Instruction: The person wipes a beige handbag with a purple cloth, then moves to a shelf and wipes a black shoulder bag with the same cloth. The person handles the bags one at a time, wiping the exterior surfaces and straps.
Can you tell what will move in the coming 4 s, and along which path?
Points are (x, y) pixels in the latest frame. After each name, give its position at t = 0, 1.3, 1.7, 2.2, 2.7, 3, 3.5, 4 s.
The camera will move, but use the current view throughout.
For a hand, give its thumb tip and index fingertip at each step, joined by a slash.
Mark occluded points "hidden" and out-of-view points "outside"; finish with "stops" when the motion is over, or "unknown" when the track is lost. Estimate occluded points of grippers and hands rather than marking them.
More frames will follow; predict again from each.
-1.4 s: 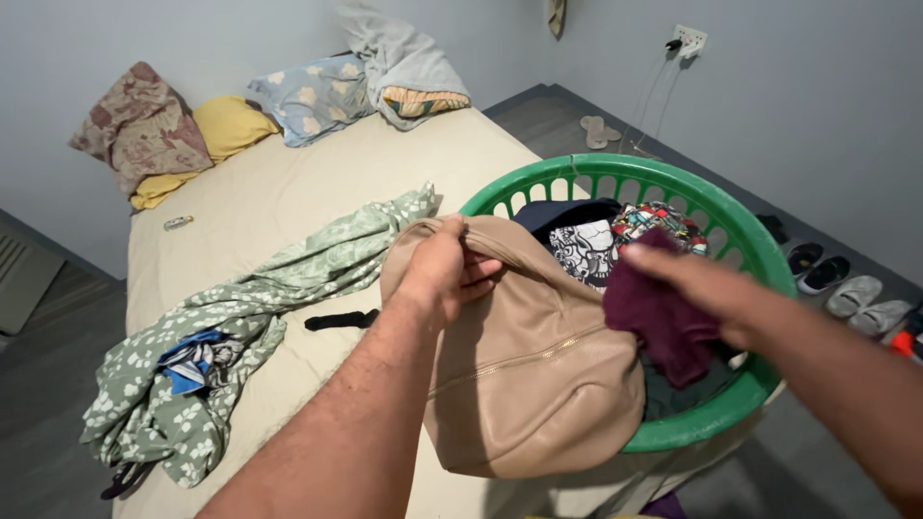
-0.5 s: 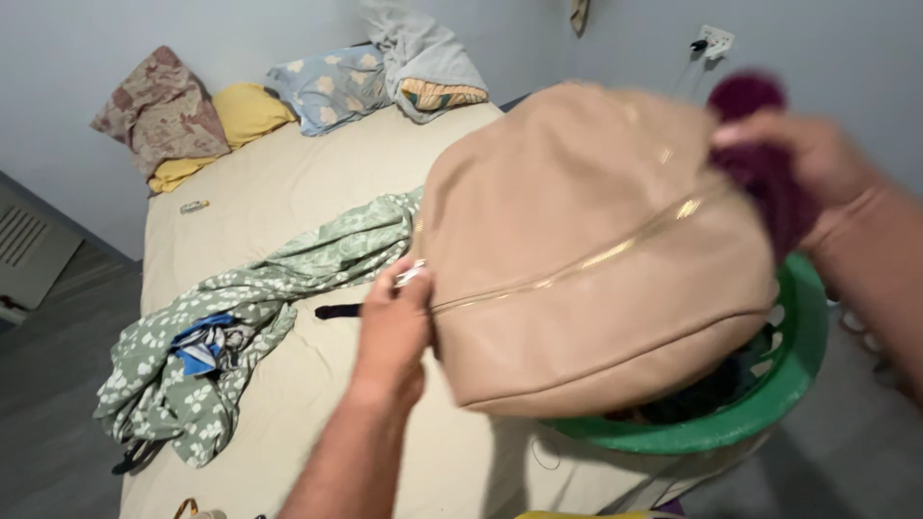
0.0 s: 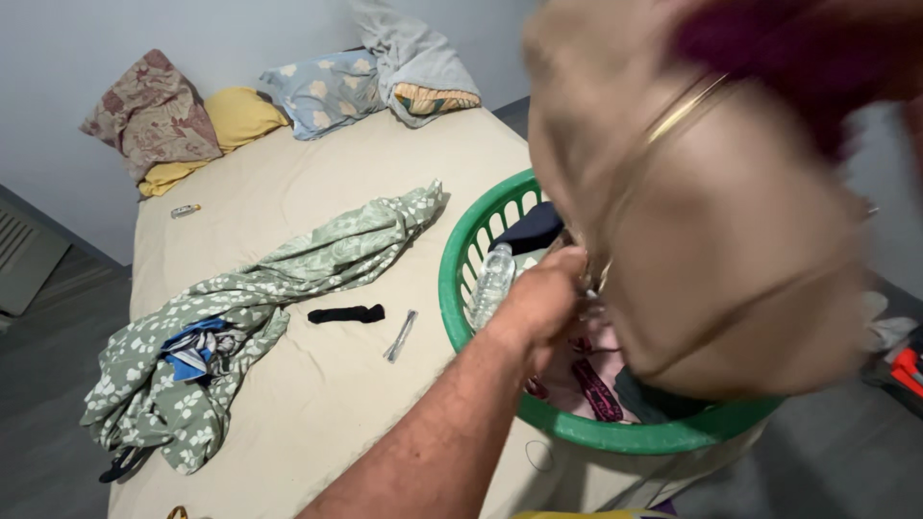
beige handbag: (692, 209) (522, 323) (517, 340) (519, 330) (523, 314) (543, 301) (557, 308) (529, 315)
purple cloth: (786, 58) (609, 221) (413, 284) (595, 299) (637, 257) (676, 270) (482, 295) (592, 355)
left hand: (571, 248)/(590, 251) (429, 351)/(432, 283) (417, 367)/(418, 342) (447, 364)/(419, 347) (415, 359)/(414, 313) (436, 323)/(419, 298) (467, 355)/(472, 357) (441, 377)/(455, 362)
right hand: (586, 96)/(593, 106) (566, 202)/(569, 188) (416, 290)/(378, 228) (562, 285)/(592, 231) (604, 231)/(620, 233) (639, 237)/(650, 230) (497, 333)/(463, 278) (634, 381)/(571, 357)

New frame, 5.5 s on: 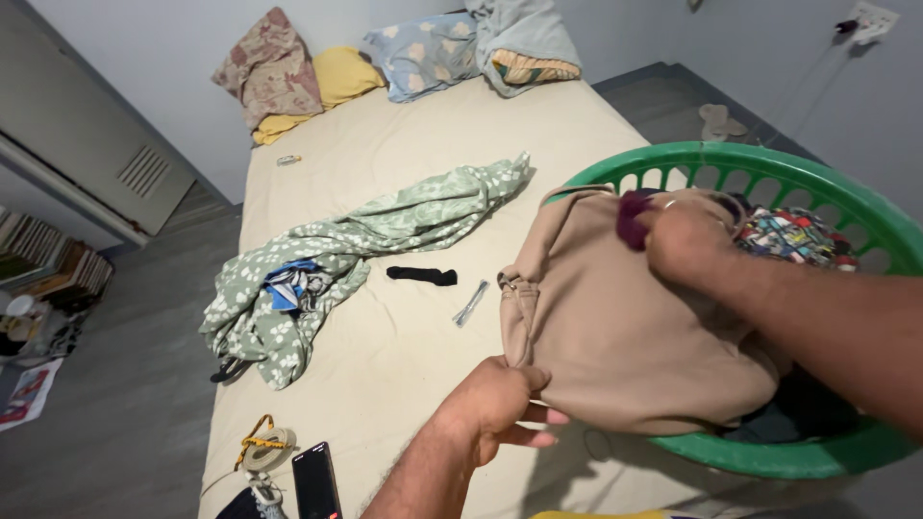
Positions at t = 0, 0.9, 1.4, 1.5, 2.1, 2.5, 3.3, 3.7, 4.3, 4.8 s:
beige handbag: (635, 317) (629, 323) (626, 313) (623, 323) (633, 318) (616, 323) (606, 324) (619, 330) (612, 322) (638, 328)
purple cloth: (635, 221) (622, 216) (539, 274) (569, 270) (544, 281) (651, 276) (630, 282) (584, 270) (662, 338) (622, 236)
left hand: (546, 370)/(555, 379) (506, 294)/(502, 316) (516, 257)/(495, 269) (509, 259)/(494, 271) (499, 261)/(489, 287) (493, 267)/(484, 289) (487, 283)/(481, 301) (512, 311)/(504, 338) (522, 344)/(517, 354) (513, 290)/(531, 288)
right hand: (653, 239)/(633, 228) (640, 239)/(616, 221) (557, 309)/(545, 280) (586, 303)/(571, 272) (568, 318)/(553, 291) (675, 305)/(655, 284) (652, 310)/(632, 288) (612, 311)/(605, 282) (692, 374)/(664, 342) (641, 270)/(617, 235)

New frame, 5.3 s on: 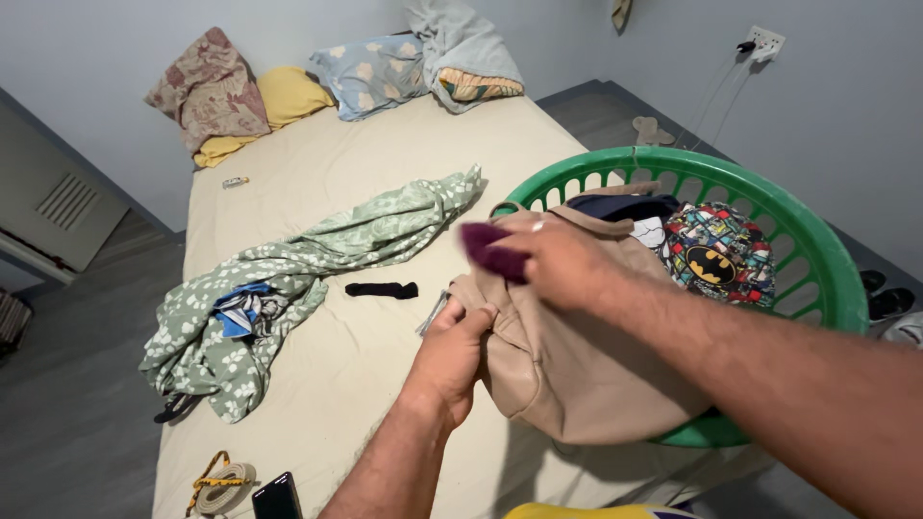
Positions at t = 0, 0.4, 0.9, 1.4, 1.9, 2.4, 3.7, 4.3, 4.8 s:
beige handbag: (591, 334) (577, 328) (585, 355) (591, 352) (584, 336) (584, 336) (594, 319) (600, 317) (608, 313)
purple cloth: (495, 251) (577, 249) (552, 285) (568, 259) (614, 197) (435, 286) (428, 274) (325, 255) (542, 272)
left hand: (493, 306)/(501, 289) (447, 283)/(453, 268) (524, 277)/(531, 215) (550, 286)/(501, 207) (438, 268)/(370, 245) (400, 262)/(418, 255) (392, 259)/(425, 235) (282, 222)/(291, 239) (511, 298)/(518, 252)
right hand: (524, 263)/(487, 249) (585, 213)/(565, 217) (534, 247)/(519, 236) (556, 205)/(536, 214) (639, 121)/(603, 142) (465, 197)/(466, 221) (459, 279)/(454, 286) (491, 296)/(484, 301) (506, 297)/(493, 295)

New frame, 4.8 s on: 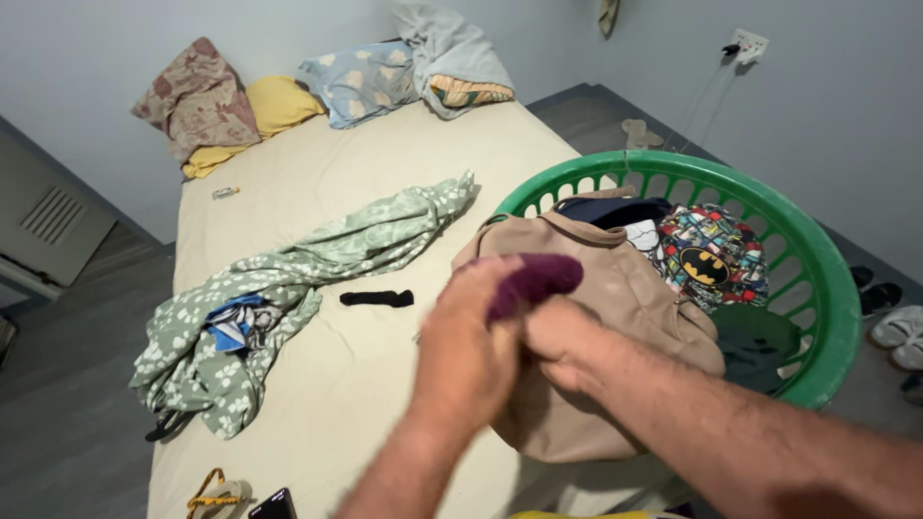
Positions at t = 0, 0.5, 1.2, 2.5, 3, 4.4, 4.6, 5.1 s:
beige handbag: (598, 320) (603, 328) (590, 337) (586, 370) (570, 315) (556, 333) (560, 337) (552, 326)
purple cloth: (531, 283) (513, 279) (406, 312) (523, 238) (538, 352) (608, 309) (626, 278) (582, 370)
left hand: (501, 310)/(507, 264) (482, 322)/(495, 278) (377, 312)/(379, 286) (572, 301)/(527, 223) (576, 441)/(567, 431) (565, 434)/(568, 419) (575, 449)/(563, 409) (572, 441)/(565, 417)
right hand: (498, 307)/(485, 305) (496, 315)/(491, 313) (505, 296)/(495, 293) (535, 216)/(523, 204) (554, 374)/(542, 362) (630, 324)/(611, 303) (630, 285)/(629, 260) (595, 397)/(585, 366)

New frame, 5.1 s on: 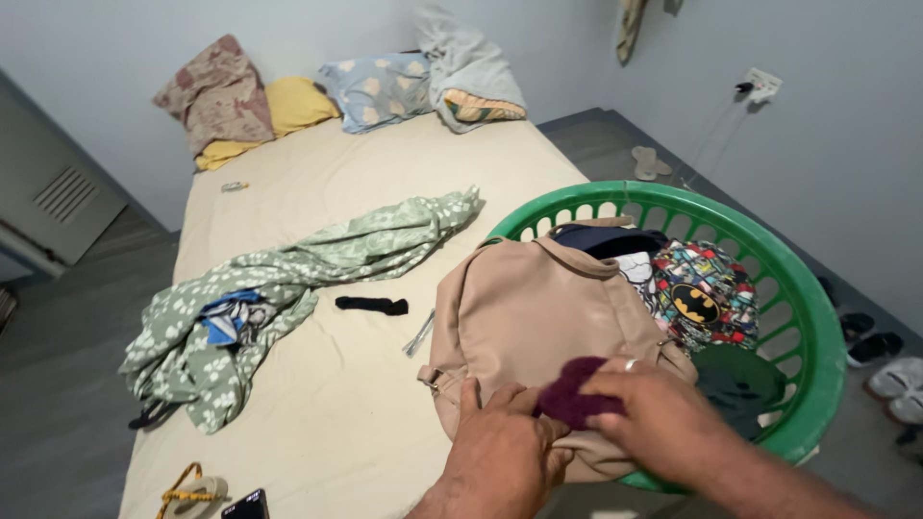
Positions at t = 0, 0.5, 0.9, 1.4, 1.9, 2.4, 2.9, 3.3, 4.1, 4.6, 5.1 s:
beige handbag: (551, 346) (557, 357) (555, 349) (559, 361) (549, 353) (555, 330) (546, 329) (551, 371) (545, 361) (563, 312) (602, 323)
purple cloth: (577, 394) (656, 307) (559, 390) (638, 292) (578, 388) (685, 235) (663, 323) (688, 333) (626, 325) (693, 265) (751, 268)
left hand: (560, 465)/(555, 440) (568, 467)/(563, 424) (570, 470)/(570, 440) (581, 466)/(579, 430) (580, 470)/(584, 427) (564, 361)/(549, 372) (545, 341)/(540, 373) (471, 338)/(433, 319) (456, 294)/(455, 297) (492, 225)/(492, 197) (508, 281)/(509, 263)
right hand: (588, 423)/(580, 391) (661, 319)/(670, 293) (576, 422)/(566, 386) (644, 321)/(647, 294) (602, 421)/(579, 392) (673, 270)/(691, 242) (676, 351)/(676, 318) (691, 307)/(673, 314) (597, 326)/(621, 329) (670, 271)/(675, 274) (717, 265)/(727, 279)

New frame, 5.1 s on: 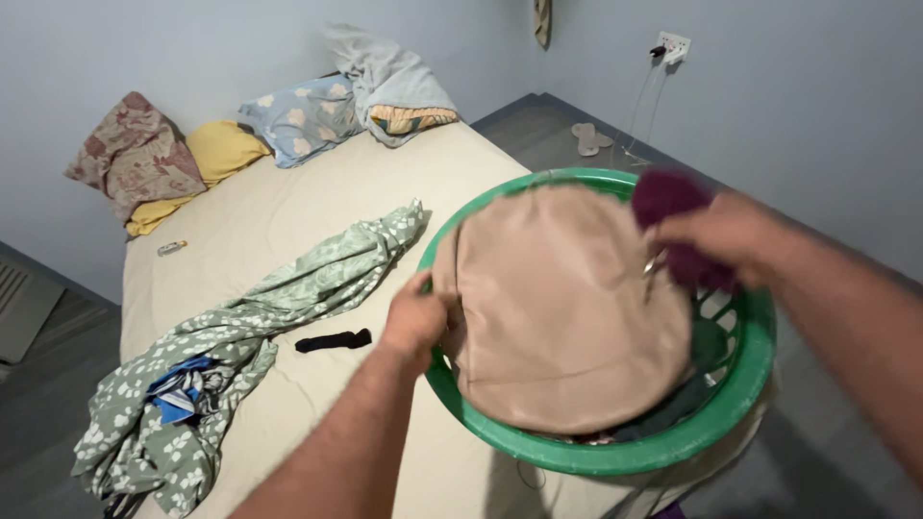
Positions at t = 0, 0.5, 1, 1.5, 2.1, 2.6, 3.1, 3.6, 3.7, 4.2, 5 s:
beige handbag: (560, 310) (562, 323) (561, 324) (546, 329) (608, 321) (841, 370) outside outside outside outside outside
purple cloth: (681, 228) (619, 303) (758, 277) (764, 334) (864, 401) outside outside outside outside outside hidden
green laundry basket with clothes: (597, 320) (597, 320) (592, 324) (574, 330) (647, 337) (914, 406) outside outside outside outside outside
left hand: (460, 292)/(458, 273) (495, 359)/(473, 352) (438, 347)/(388, 344) (418, 353)/(428, 351) (474, 320)/(477, 315) (654, 311)/(654, 303) (866, 327)/(856, 319) outside outside outside outside
right hand: (649, 232)/(663, 241) (621, 329)/(630, 288) (724, 241)/(736, 267) (716, 314)/(724, 328) (824, 368)/(813, 364) outside outside outside outside outside outside

